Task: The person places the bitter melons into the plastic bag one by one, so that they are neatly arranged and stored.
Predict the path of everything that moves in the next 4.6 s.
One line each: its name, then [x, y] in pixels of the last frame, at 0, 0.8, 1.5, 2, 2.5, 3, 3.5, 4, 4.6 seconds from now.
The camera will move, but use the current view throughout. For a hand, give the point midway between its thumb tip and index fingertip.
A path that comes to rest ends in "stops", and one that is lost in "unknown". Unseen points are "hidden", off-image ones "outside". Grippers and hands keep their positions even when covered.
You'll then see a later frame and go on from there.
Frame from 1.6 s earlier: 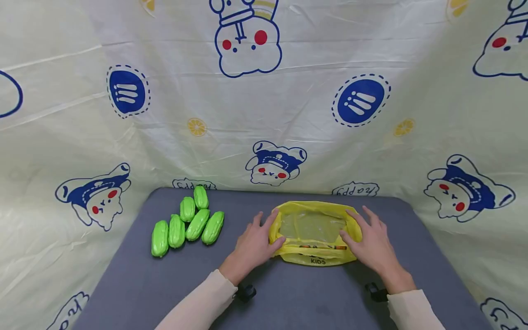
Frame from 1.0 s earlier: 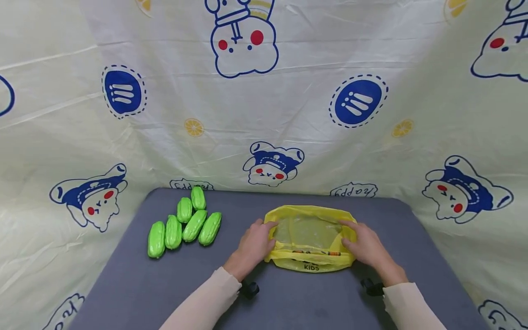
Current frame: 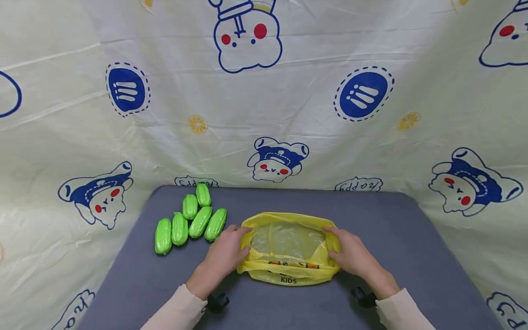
green bitter melon: [215, 225] [215, 225] [217, 224] [216, 224] [216, 219] [234, 221] [264, 232] [287, 242] [305, 246]
left hand: [261, 237] [238, 220] [233, 220] [231, 221] [230, 217] [248, 219] [276, 227] [299, 235] [314, 238]

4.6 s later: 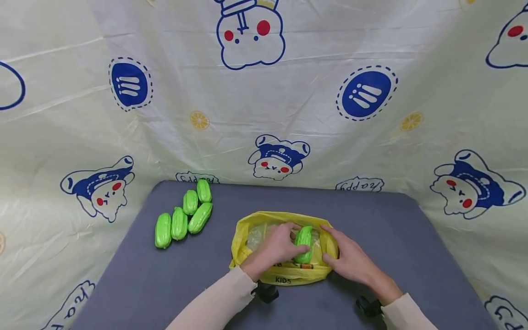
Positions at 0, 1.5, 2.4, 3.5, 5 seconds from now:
left hand: [313, 237] [301, 231] [257, 216] [228, 212] [219, 216]

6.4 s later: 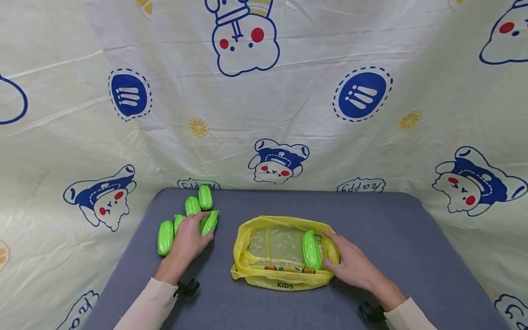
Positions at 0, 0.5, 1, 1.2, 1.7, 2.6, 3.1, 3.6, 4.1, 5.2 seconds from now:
green bitter melon: [209, 225] [211, 222] [227, 223] [241, 228] [261, 235] [278, 243] [288, 248] [296, 248] [300, 249] [294, 248]
left hand: [222, 221] [224, 219] [241, 219] [253, 224] [273, 228] [290, 235] [298, 237] [304, 239] [307, 240] [302, 238]

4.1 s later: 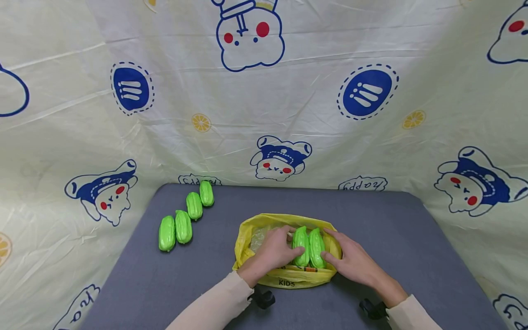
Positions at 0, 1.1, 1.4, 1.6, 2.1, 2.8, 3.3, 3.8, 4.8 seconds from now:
left hand: [308, 238] [303, 236] [301, 236] [297, 234] [286, 232] [252, 228] [231, 224] [215, 221] [176, 220]

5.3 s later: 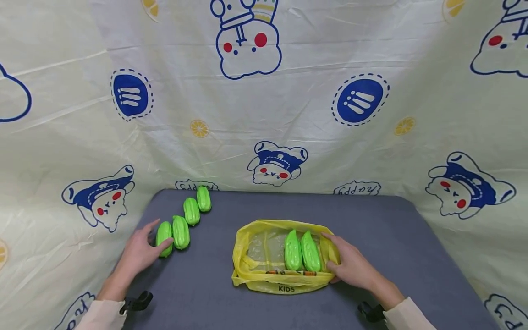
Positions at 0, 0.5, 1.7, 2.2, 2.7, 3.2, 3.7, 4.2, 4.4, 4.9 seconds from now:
green bitter melon: [164, 238] [164, 239] [155, 236] [161, 229] [174, 226] [188, 230] [201, 232] [212, 234] [216, 234] [229, 237]
left hand: [177, 227] [178, 229] [168, 225] [175, 220] [188, 218] [201, 223] [214, 226] [224, 227] [229, 227] [243, 231]

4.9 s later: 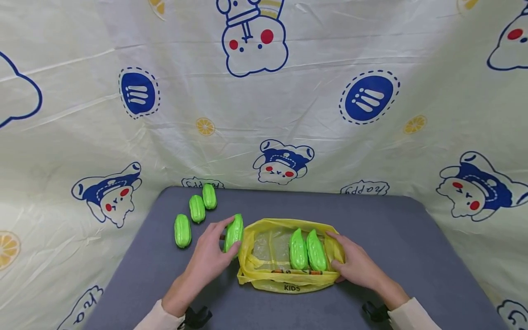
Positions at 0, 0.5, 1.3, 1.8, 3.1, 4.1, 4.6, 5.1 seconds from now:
green bitter melon: [233, 236] [244, 239] [261, 243] [268, 246] [280, 248] stops
left hand: [248, 229] [258, 232] [275, 236] [281, 239] [293, 238] [287, 235] [267, 228] [244, 220]

